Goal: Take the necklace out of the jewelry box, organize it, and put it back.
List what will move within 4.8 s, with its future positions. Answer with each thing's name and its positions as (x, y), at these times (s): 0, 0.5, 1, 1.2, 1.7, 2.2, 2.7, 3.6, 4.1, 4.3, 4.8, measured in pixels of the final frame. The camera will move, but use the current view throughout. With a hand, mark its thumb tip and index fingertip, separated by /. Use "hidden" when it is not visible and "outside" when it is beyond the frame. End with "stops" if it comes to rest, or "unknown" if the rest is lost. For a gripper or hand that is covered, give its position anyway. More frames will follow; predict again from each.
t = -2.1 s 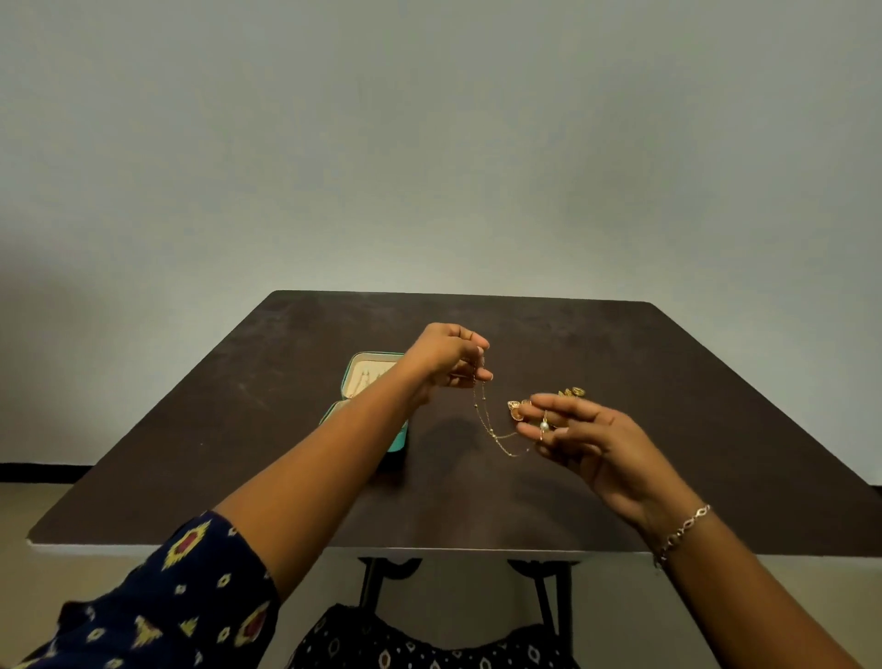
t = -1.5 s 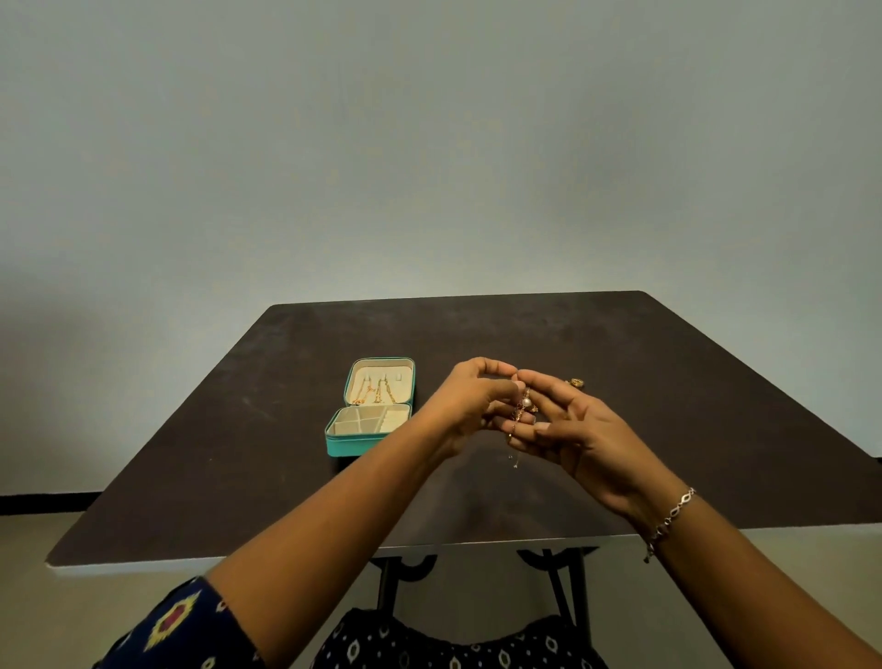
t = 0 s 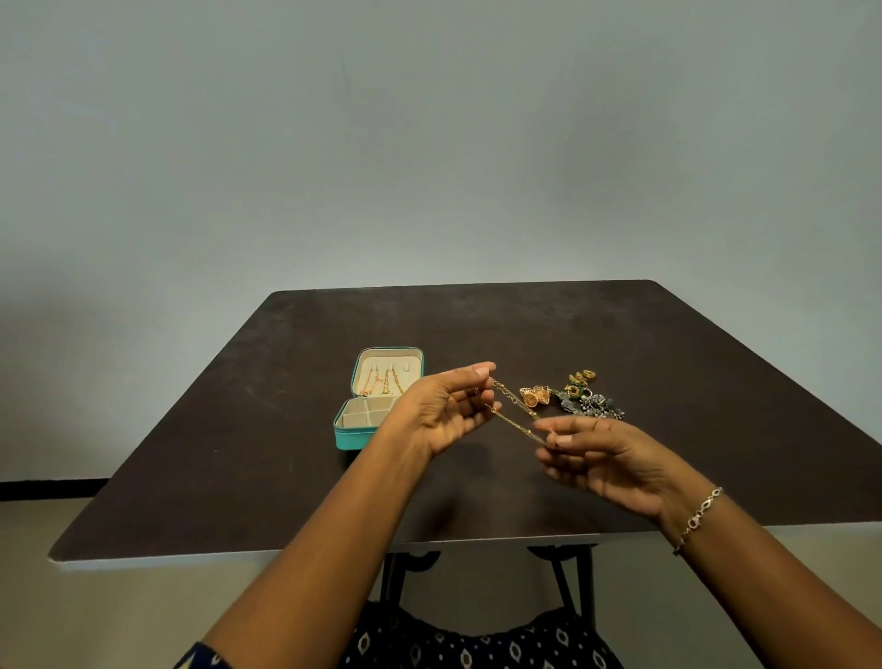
gold chain necklace with pearl: (518, 414) (493, 397) (479, 357) (502, 342) (483, 337) (427, 333) (392, 353) (401, 365) (405, 368) stops
left hand: (490, 380)/(499, 374) (464, 385)/(470, 378) (447, 361)/(449, 359) (395, 346)/(398, 345) (373, 371)/(359, 392) (354, 378)/(353, 388) (361, 367)/(363, 376) stops
right hand: (554, 446)/(531, 428) (555, 419)/(531, 408) (497, 310)/(492, 313) (496, 301)/(493, 304) (481, 305)/(478, 309) (430, 300)/(426, 306) (395, 318)/(387, 325) (393, 335)/(392, 336) (409, 369)/(403, 343) (410, 363)/(404, 338) (410, 356)/(405, 332)

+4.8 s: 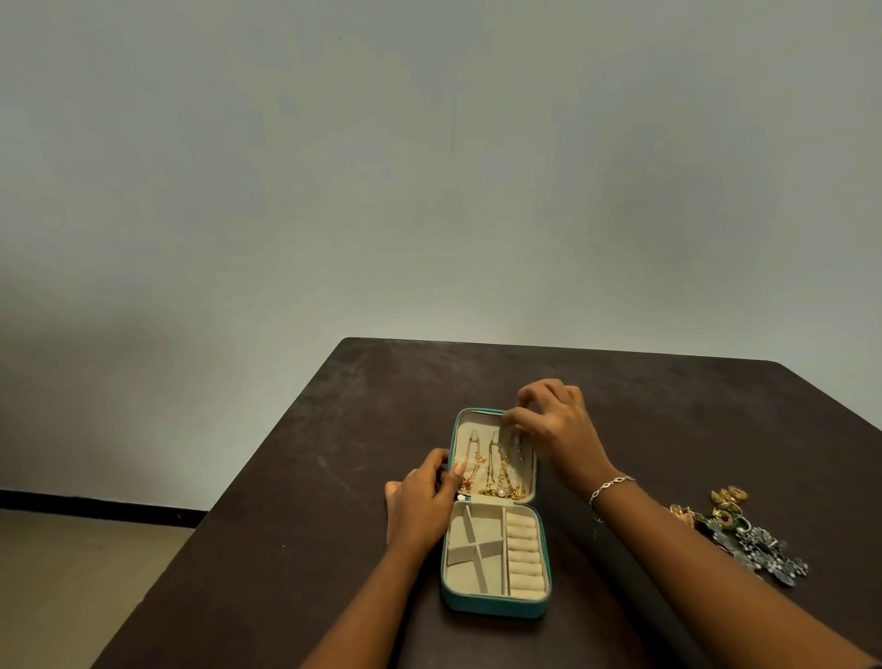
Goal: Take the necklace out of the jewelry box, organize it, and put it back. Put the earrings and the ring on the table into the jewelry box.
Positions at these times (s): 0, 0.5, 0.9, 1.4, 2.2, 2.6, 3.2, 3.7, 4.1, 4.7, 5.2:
gold chain necklace with pearl: (513, 465) (591, 488) stops
teal jewelry box: (495, 512) (492, 509) (493, 508) (495, 505) (526, 508) (586, 536) stops
gold ring: hidden hidden hidden hidden hidden hidden hidden (758, 500) (758, 500) (751, 484) (604, 551)
left hand: (458, 457)/(457, 463) (460, 458)/(462, 452) (463, 454)/(467, 460) (451, 462)/(456, 458) (474, 477)/(474, 460) (575, 559)/(532, 491) (624, 606)/(544, 497) (600, 575)/(524, 484) (554, 538)/(517, 481) (551, 540)/(546, 490) (555, 559)/(567, 535)
right hand: (512, 446)/(511, 418) (534, 431)/(530, 397) (531, 461)/(529, 426) (524, 493)/(541, 448) (560, 596)/(578, 595) (621, 626)/(647, 604) (639, 641)/(639, 577) (819, 614)/(819, 594) (783, 508)/(770, 503) (742, 478)/(740, 484) (601, 544)/(593, 539)

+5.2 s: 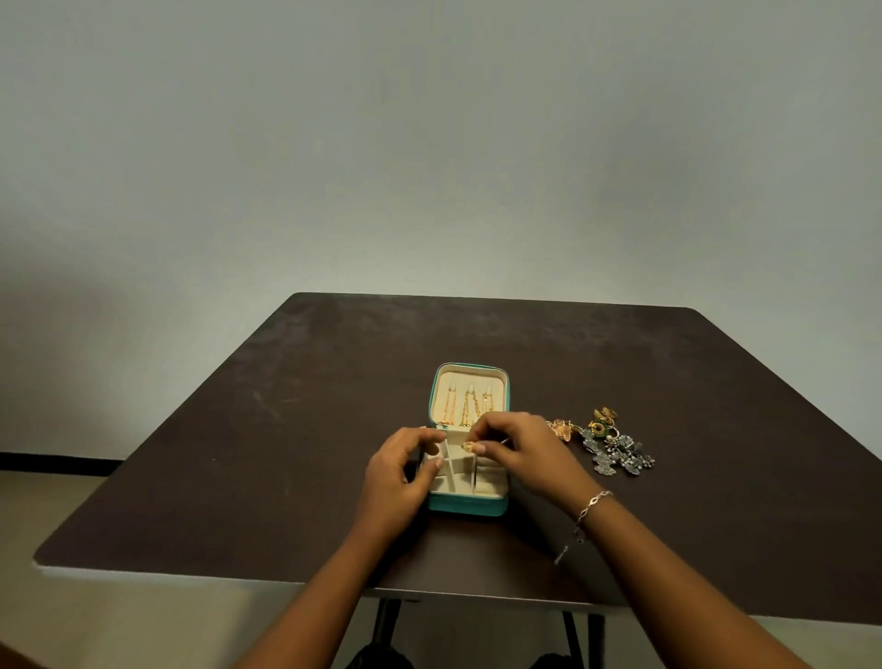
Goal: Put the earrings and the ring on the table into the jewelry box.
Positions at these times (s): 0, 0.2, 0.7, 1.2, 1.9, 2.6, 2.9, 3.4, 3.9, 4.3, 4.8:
gold ring: (470, 446) (448, 459) (446, 460) (489, 432) (487, 446) stops
gold ring with round top: hidden hidden hidden hidden hidden hidden hidden (612, 419) (554, 394) (451, 458) (451, 463)
left hand: (438, 458)/(447, 438) (443, 463)/(446, 451) (436, 461)/(436, 463) (441, 462)/(443, 456) (442, 465)/(445, 457) (442, 464)/(445, 457) (442, 463)/(446, 457) (445, 460)/(446, 462) (448, 461)/(450, 459) (445, 462)/(448, 452) (445, 464)/(443, 458)
right hand: (473, 444)/(469, 441) (454, 453)/(449, 452) (448, 460)/(446, 449) (494, 434)/(489, 425) (487, 443)/(485, 435) (518, 436)/(508, 430) (605, 421)/(598, 417) (614, 418)/(609, 415) (562, 401)/(560, 402) (461, 462)/(456, 463) (451, 469)/(452, 453)

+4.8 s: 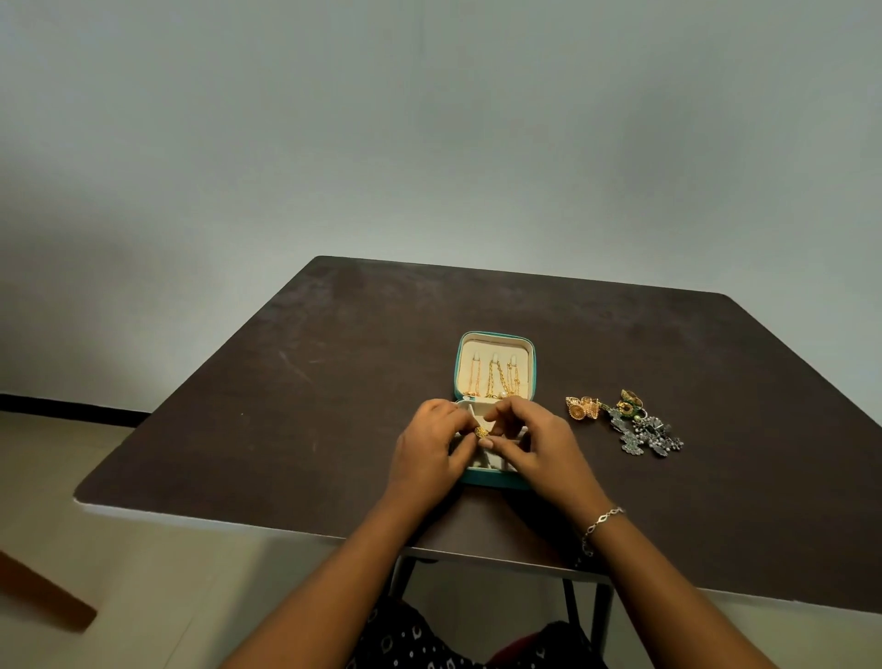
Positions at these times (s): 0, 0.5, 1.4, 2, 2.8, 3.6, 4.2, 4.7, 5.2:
gold ring with round top: (482, 432) (489, 431) (517, 426) stops
gold ring: hidden hidden hidden hidden (635, 399) (553, 404) (490, 432) (490, 432) (529, 418)
left hand: (474, 432)/(472, 427) (483, 437)/(475, 432) (474, 431)/(479, 424) (474, 432)/(477, 425) (470, 431)/(477, 425) (477, 431)/(481, 424) (480, 432)/(478, 428) (487, 437)/(481, 431) (492, 441)/(484, 416)
right hand: (482, 438)/(484, 422) (492, 427)/(489, 419) (517, 426)/(514, 421) (538, 426)/(516, 423) (637, 401)/(642, 405) (558, 404)/(558, 405) (498, 440)/(492, 430) (494, 443)/(488, 426) (532, 420)/(526, 412)

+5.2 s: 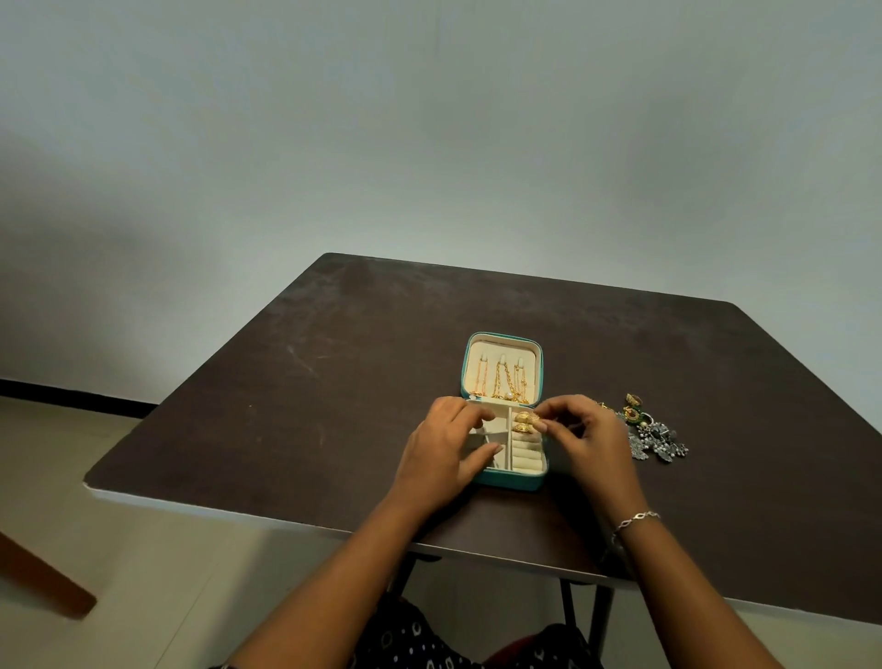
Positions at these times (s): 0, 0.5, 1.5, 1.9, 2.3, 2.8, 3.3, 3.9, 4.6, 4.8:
gold ring: (535, 419) (526, 437) stops
right hand: (538, 422)/(533, 414) (527, 435)/(526, 426) (540, 424)/(523, 403) (560, 457)/(534, 436) (560, 461)/(532, 436) (541, 457)/(525, 429) (539, 441)/(526, 413) (558, 453)/(533, 436) (575, 399)/(566, 391) (647, 398)/(637, 390)

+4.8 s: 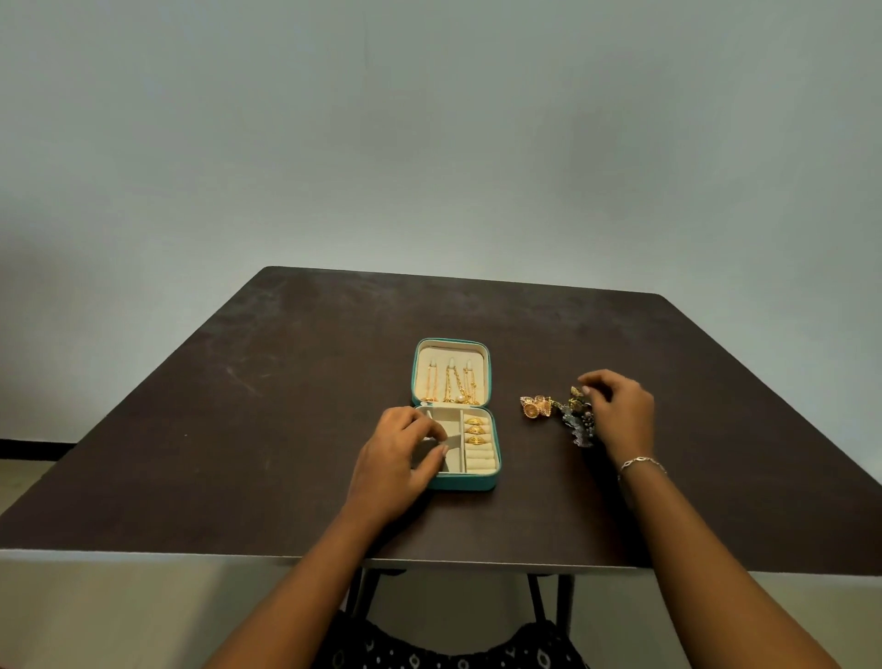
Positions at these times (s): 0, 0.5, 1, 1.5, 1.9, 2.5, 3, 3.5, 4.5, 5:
gold ring: (576, 392) (575, 390) (474, 422) (443, 442) (461, 430) (476, 444) (475, 448) (476, 448) (480, 446) (480, 432)
left hand: (447, 444)/(444, 434) (446, 439)/(442, 434) (443, 439)/(442, 425) (434, 440)/(432, 439) (442, 441)/(437, 431) (428, 426)/(435, 426) (427, 432)/(436, 432) (426, 434)/(438, 432) (417, 430)/(431, 425) (415, 406)/(428, 407)
right hand: (589, 389)/(579, 382) (577, 389)/(577, 394) (475, 422)/(469, 421) (447, 448)/(443, 440) (467, 432)/(462, 423) (475, 442)/(470, 431) (475, 443)/(472, 433) (489, 450)/(478, 440) (519, 466)/(486, 435) (522, 454)/(501, 423)

